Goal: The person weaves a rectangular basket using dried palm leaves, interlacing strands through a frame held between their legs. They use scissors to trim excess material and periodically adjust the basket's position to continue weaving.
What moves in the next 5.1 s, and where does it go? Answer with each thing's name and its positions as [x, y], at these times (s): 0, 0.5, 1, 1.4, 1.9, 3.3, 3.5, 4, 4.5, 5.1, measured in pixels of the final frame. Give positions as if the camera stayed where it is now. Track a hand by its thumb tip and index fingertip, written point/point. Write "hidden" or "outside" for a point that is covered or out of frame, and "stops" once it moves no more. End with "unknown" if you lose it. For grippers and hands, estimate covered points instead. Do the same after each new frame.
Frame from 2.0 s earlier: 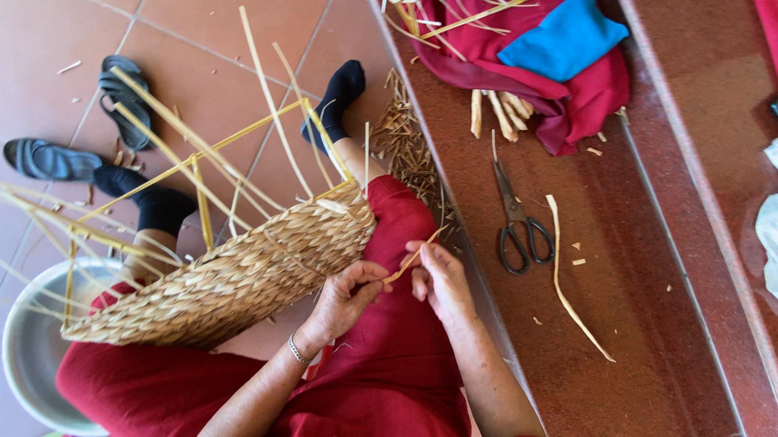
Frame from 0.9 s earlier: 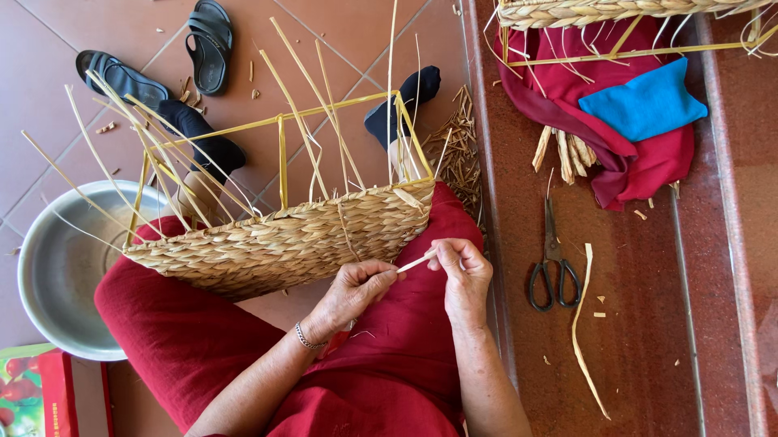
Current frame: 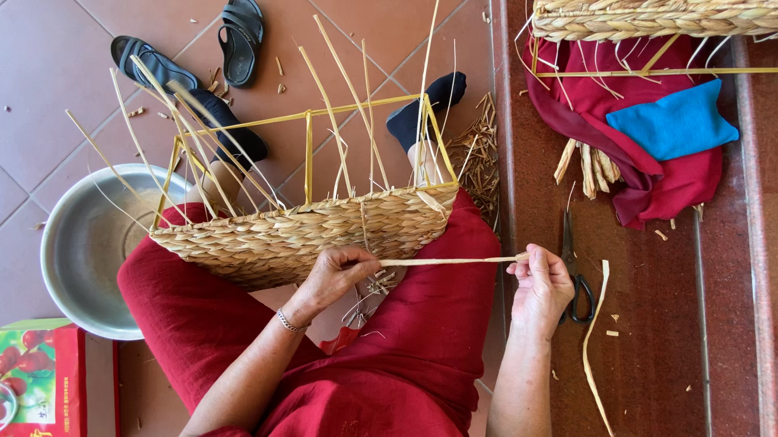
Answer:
partly woven basket on yellow frame: [304, 231] [304, 231] [304, 219] [309, 222] [309, 222] [306, 215] stops
dried palm leaf weaving strand: [447, 261] [443, 261] [465, 227] [460, 212] [463, 228] [459, 243] [458, 242] [459, 236] [457, 229] [457, 226]
left hand: [374, 267]/[378, 267] [401, 263]/[401, 260] [392, 167]/[398, 156] [400, 171]/[412, 171] [410, 177]/[421, 162] [405, 191]/[412, 183] [406, 194]/[409, 191] [396, 192]/[420, 182] [412, 200]/[416, 192] [414, 191]/[412, 192]
right hand: [540, 250]/[533, 250] [479, 262]/[486, 252] [444, 219]/[447, 211] [435, 194]/[427, 195] [431, 197]/[435, 196] [419, 204]/[447, 197] [412, 209]/[421, 205] [420, 205]/[425, 210] [436, 204]/[439, 210] [432, 205]/[435, 203]

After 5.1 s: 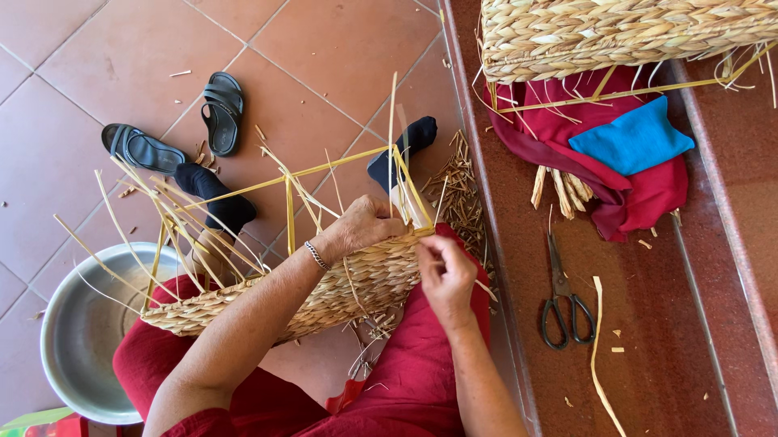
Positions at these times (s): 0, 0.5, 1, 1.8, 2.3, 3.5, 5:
right hand: [420, 242]/[423, 240] [412, 252]/[413, 234] [415, 256]/[410, 237] [413, 251]/[409, 240] [407, 240]/[415, 244] [428, 261]/[428, 268] [412, 251]/[410, 261]

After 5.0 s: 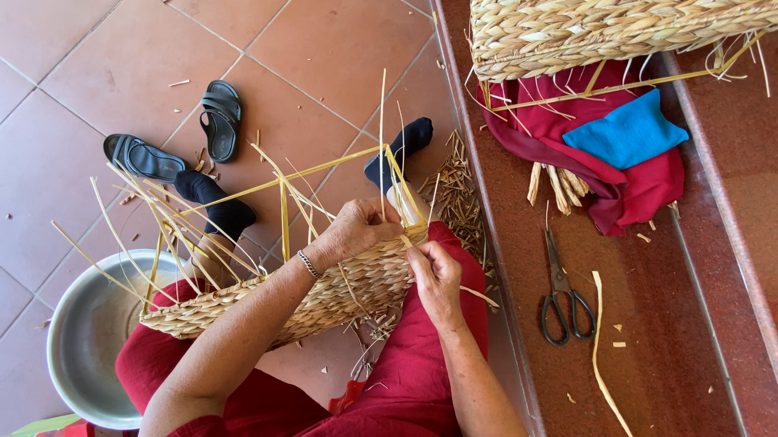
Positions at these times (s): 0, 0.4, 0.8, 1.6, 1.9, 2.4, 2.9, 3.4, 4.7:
left hand: [397, 232]/[391, 229] [398, 232]/[393, 230] [398, 233]/[395, 229] [395, 216]/[399, 210] [390, 214]/[396, 211] [381, 193]/[386, 200] [397, 230]/[401, 201] [407, 232]/[401, 230] [403, 213]/[411, 193]
right hand: [411, 250]/[409, 260] [408, 247]/[409, 252] [408, 243]/[408, 251] [404, 235]/[414, 241] [405, 234]/[416, 241] [405, 231]/[418, 238] [407, 233]/[419, 239] [440, 264]/[443, 251] [428, 215]/[431, 229]

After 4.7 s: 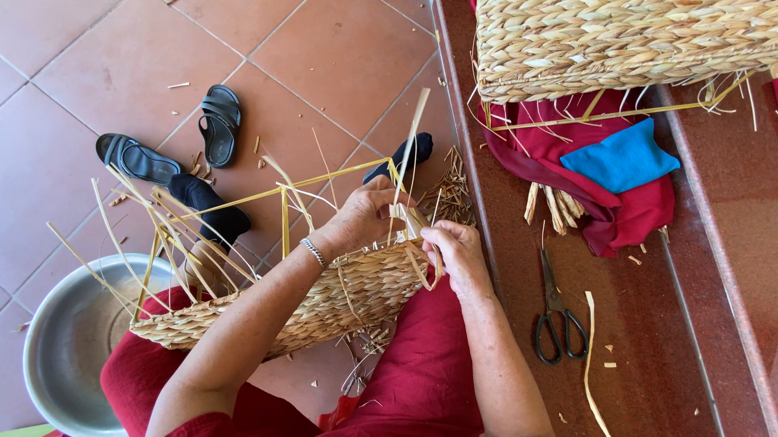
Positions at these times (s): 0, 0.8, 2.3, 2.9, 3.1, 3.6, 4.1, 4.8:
dried palm leaf weaving strand: [428, 282] [406, 246] [405, 237] [406, 237] [405, 231] [404, 236] [410, 251] [449, 273]
left hand: [401, 227]/[410, 207] [404, 231]/[404, 226] [403, 240]/[402, 238] [399, 242]/[395, 240] [402, 238]/[401, 239] [403, 243]/[397, 239] [377, 249]/[400, 213] [395, 251]/[409, 239]
right hand: [427, 230]/[429, 244] [409, 261]/[407, 243] [407, 253]/[416, 251] [408, 251]/[417, 249] [408, 250]/[417, 246] [411, 252]/[414, 247] [420, 269]/[425, 269] [482, 301]/[481, 296]

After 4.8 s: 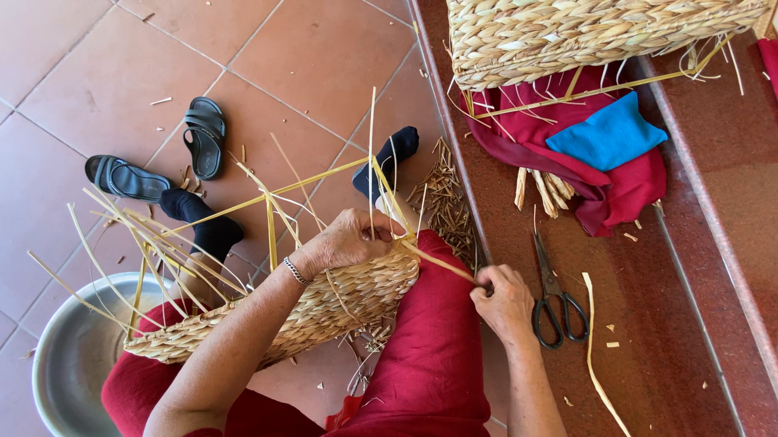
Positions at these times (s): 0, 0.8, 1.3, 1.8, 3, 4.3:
dried palm leaf weaving strand: [445, 265] [423, 260] [419, 275] [421, 311] [405, 242] [388, 242]
left hand: [388, 247]/[402, 235] [396, 256]/[397, 236] [400, 247]/[391, 241] [401, 245]/[400, 236] [393, 222]/[395, 214] [398, 236]/[398, 233]
right hand: [482, 290]/[481, 285] [419, 260]/[430, 265] [421, 285]/[427, 270] [424, 311]/[416, 300] [408, 247]/[414, 243] [400, 246]/[409, 247]

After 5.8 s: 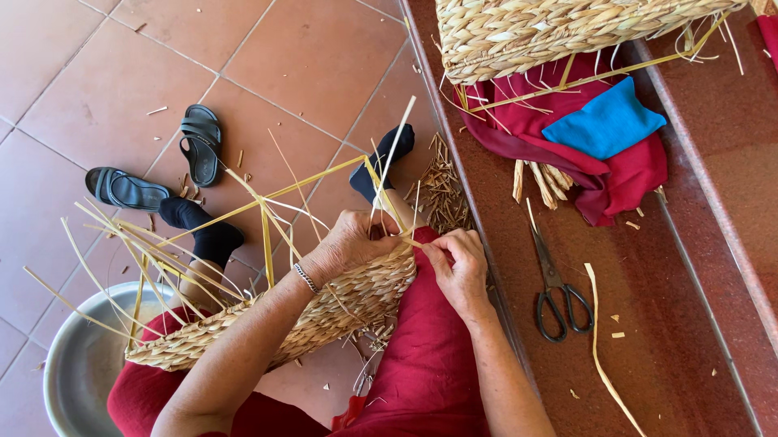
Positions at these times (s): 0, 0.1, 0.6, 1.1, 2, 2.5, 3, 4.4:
dried palm leaf weaving strand: [421, 245] [422, 252] [444, 262] [403, 211] [390, 230] [390, 226] [390, 225] [444, 253]
left hand: [396, 244]/[392, 237] [398, 249]/[389, 236] [368, 243]/[394, 221] [391, 212]/[383, 182] [391, 226]/[392, 217] [391, 228]/[393, 215] [391, 235]/[396, 227] [393, 220]/[397, 221]
right hand: [423, 247]/[434, 249] [423, 253]/[430, 255] [442, 252]/[437, 239] [422, 213]/[422, 229] [405, 245]/[409, 243] [419, 241]/[422, 236] [408, 242]/[414, 231] [475, 268]/[474, 268]

